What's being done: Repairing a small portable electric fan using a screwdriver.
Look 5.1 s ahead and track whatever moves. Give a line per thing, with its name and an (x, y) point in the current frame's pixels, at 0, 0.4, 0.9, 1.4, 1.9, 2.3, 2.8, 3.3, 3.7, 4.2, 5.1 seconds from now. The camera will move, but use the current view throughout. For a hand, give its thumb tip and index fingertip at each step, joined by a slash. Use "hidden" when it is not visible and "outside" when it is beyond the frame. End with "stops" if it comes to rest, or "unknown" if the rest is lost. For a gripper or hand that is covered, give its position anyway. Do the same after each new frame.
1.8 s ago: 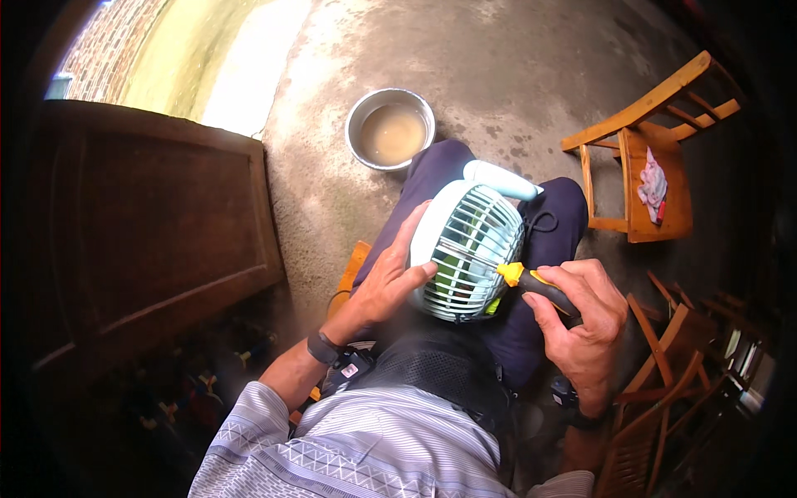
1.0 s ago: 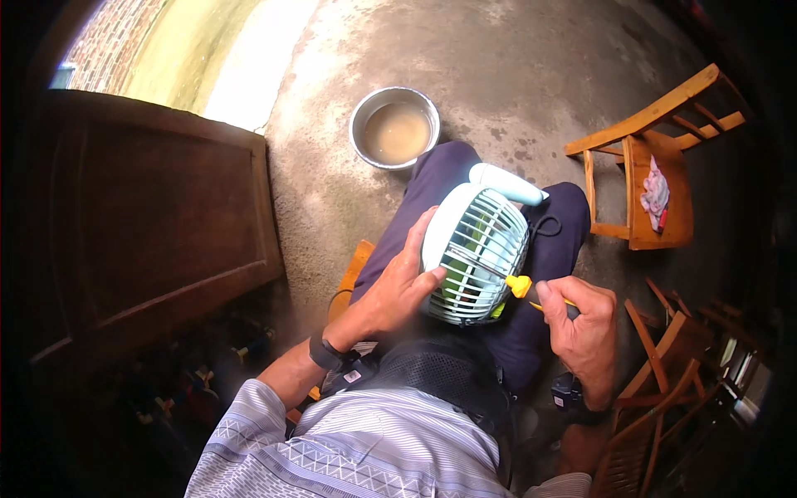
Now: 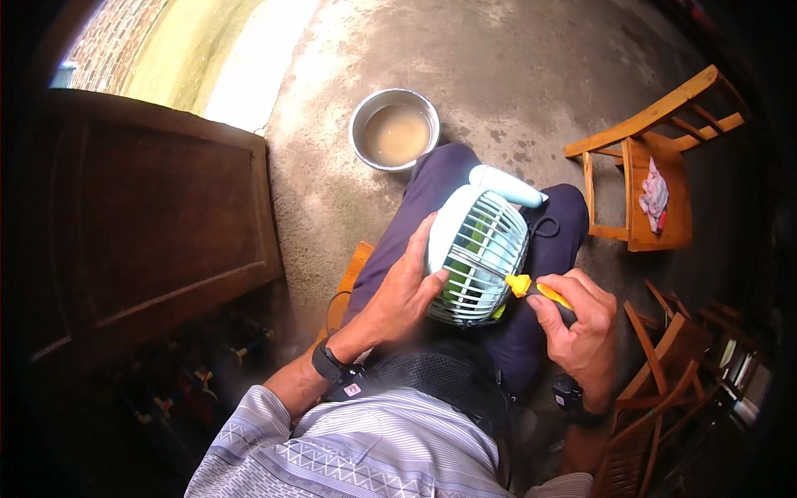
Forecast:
right hand: (536, 300)/(546, 280) (547, 309)/(558, 276) (544, 295)/(550, 276) (540, 287)/(545, 281) (538, 293)/(543, 284) (544, 296)/(549, 280) (553, 310)/(564, 280) (557, 297)/(559, 280) (555, 302)/(558, 288) (553, 305)/(557, 284) (553, 295)/(553, 285)

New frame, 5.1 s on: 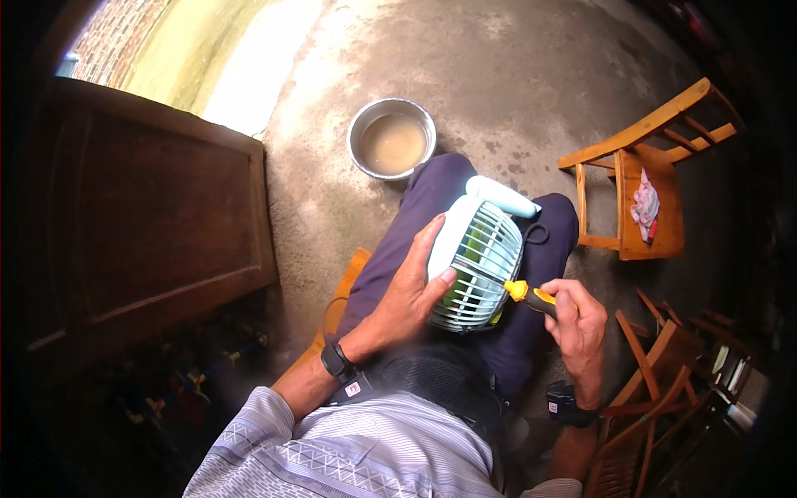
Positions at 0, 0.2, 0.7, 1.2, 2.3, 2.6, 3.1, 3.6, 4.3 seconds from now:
left hand: (450, 276)/(442, 217) (449, 275)/(441, 216) (448, 272)/(439, 215) (443, 255)/(445, 215) (442, 254)/(444, 219) (441, 255)/(444, 218) (440, 255)/(445, 219) (440, 255)/(443, 218) (430, 252)/(434, 217)
right hand: (549, 302)/(548, 292) (547, 322)/(560, 287) (557, 307)/(552, 292) (557, 305)/(552, 297) (563, 300)/(555, 292) (555, 319)/(571, 285) (554, 315)/(565, 283) (562, 305)/(561, 287) (547, 322)/(566, 280)

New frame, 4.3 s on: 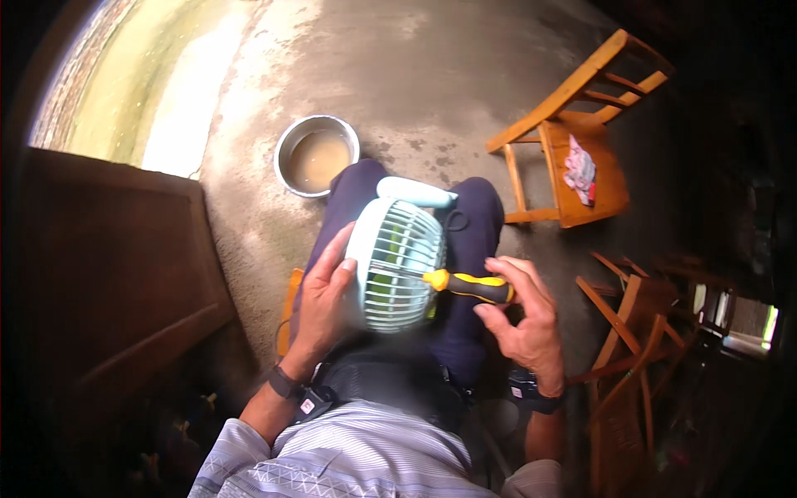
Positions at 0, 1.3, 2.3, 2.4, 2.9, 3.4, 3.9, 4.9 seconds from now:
light blue portable fan: (398, 263) (400, 262) (393, 261) (392, 260) (405, 307) (398, 279) (376, 268) (332, 350)
yellow and black screwdriver: (445, 281) (448, 285) (449, 276) (449, 280) (371, 424) (347, 354) (436, 324) (478, 207)
left hand: (352, 261)/(352, 226) (359, 262)/(359, 226) (390, 306)/(354, 232) (387, 311)/(351, 233) (320, 327)/(370, 266) (318, 297)/(356, 255) (300, 250)/(328, 231) (255, 306)/(260, 315)
right hand: (483, 307)/(493, 263) (480, 309)/(478, 279) (446, 301)/(455, 275) (447, 304)/(457, 278) (428, 414)/(430, 402) (390, 350)/(389, 342) (430, 323)/(440, 305) (465, 204)/(471, 211)

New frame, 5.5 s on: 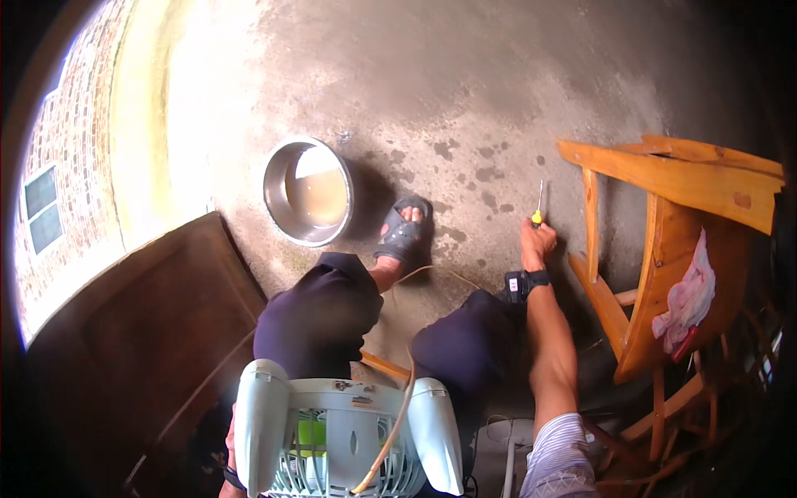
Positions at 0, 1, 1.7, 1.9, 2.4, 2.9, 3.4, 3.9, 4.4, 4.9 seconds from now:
light blue portable fan: (349, 436) (342, 427) (335, 437) (332, 452) (365, 477) stops
yellow and black screwdriver: (537, 217) outside (457, 471) (453, 497) outside outside outside outside outside outside
left hand: (266, 407)/(282, 383) (276, 423)/(295, 387) (276, 441)/(293, 395) (271, 455)/(299, 407) (325, 471)/(346, 426) (299, 467)/(300, 453) outside outside outside outside
right hand: (525, 218)/(535, 228) (486, 490)/(487, 491) (423, 463)/(433, 446) (417, 481)/(420, 469) outside outside outside outside outside outside

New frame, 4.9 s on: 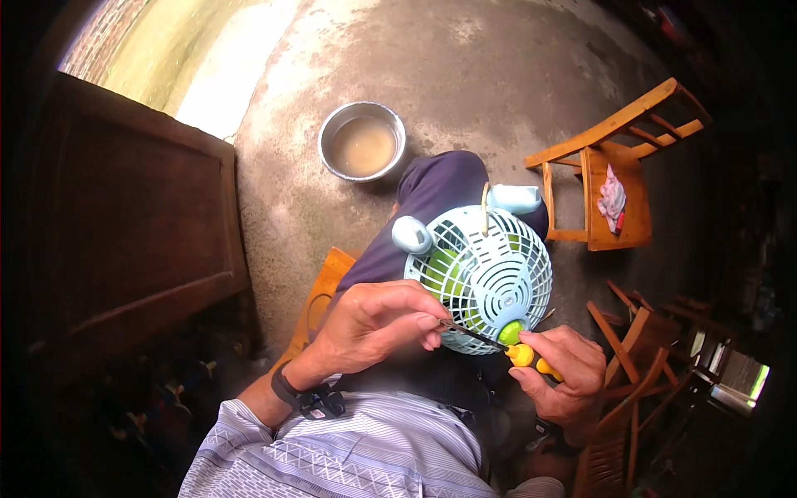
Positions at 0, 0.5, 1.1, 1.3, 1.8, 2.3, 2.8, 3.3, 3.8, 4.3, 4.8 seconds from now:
yellow and black screwdriver: (519, 355) (518, 355) (519, 356) (519, 355) (516, 362) (503, 376) (496, 357) (500, 357) (499, 340) (508, 333) (545, 309)
small metal screw: (445, 322) (446, 325) (449, 319) (447, 316) (449, 327) (443, 324) (436, 319) (428, 315) (425, 289) (452, 299) (517, 260)
left hand: (432, 323)/(443, 319) (432, 329)/(439, 322) (438, 321)/(448, 319) (435, 318)/(451, 311) (436, 328)/(450, 321) (429, 349)/(438, 348) (416, 324)/(427, 318) (428, 321)/(437, 311) (421, 295)/(431, 286) (428, 293)/(438, 268) (439, 205)/(438, 206)
right hand: (513, 370)/(526, 337) (520, 368)/(528, 341) (511, 371)/(526, 341) (511, 371)/(526, 341) (511, 377)/(523, 342) (491, 395)/(500, 359) (495, 378)/(519, 344) (501, 374)/(511, 351) (476, 357)/(505, 329) (485, 349)/(512, 319) (530, 326)/(543, 303)

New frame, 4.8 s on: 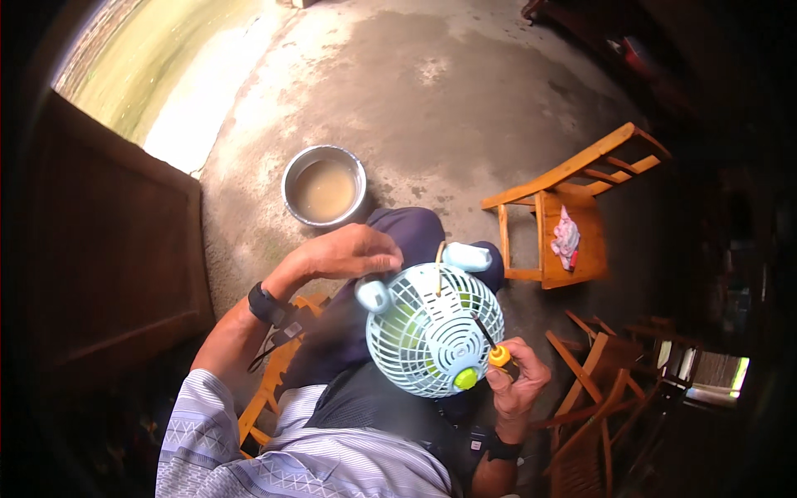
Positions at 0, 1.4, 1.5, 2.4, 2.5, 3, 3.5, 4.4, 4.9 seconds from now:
light blue portable fan: (435, 326) (441, 342) (444, 335) (436, 335) (437, 338) stops
yellow and black screwdriver: (498, 355) (488, 350) (506, 346) (504, 386) (506, 386) (508, 391) (489, 383) (489, 379) (482, 375)
small metal screw: (471, 312) hidden hidden (439, 332) (441, 335) (447, 344) hidden hidden hidden
left hand: (398, 263)/(397, 261) (411, 327)/(422, 302) (411, 332)/(420, 305) (412, 321)/(407, 304) (413, 324)/(407, 306) (418, 337)/(410, 310) (420, 344)/(409, 315) (422, 341)/(412, 315) (426, 350)/(402, 311)
right hand: (484, 370)/(496, 349) (493, 365)/(487, 346) (505, 359)/(491, 345) (502, 401)/(517, 379) (505, 403)/(519, 381) (506, 406)/(523, 383) (485, 401)/(503, 376) (496, 406)/(516, 371) (518, 388)/(505, 380)

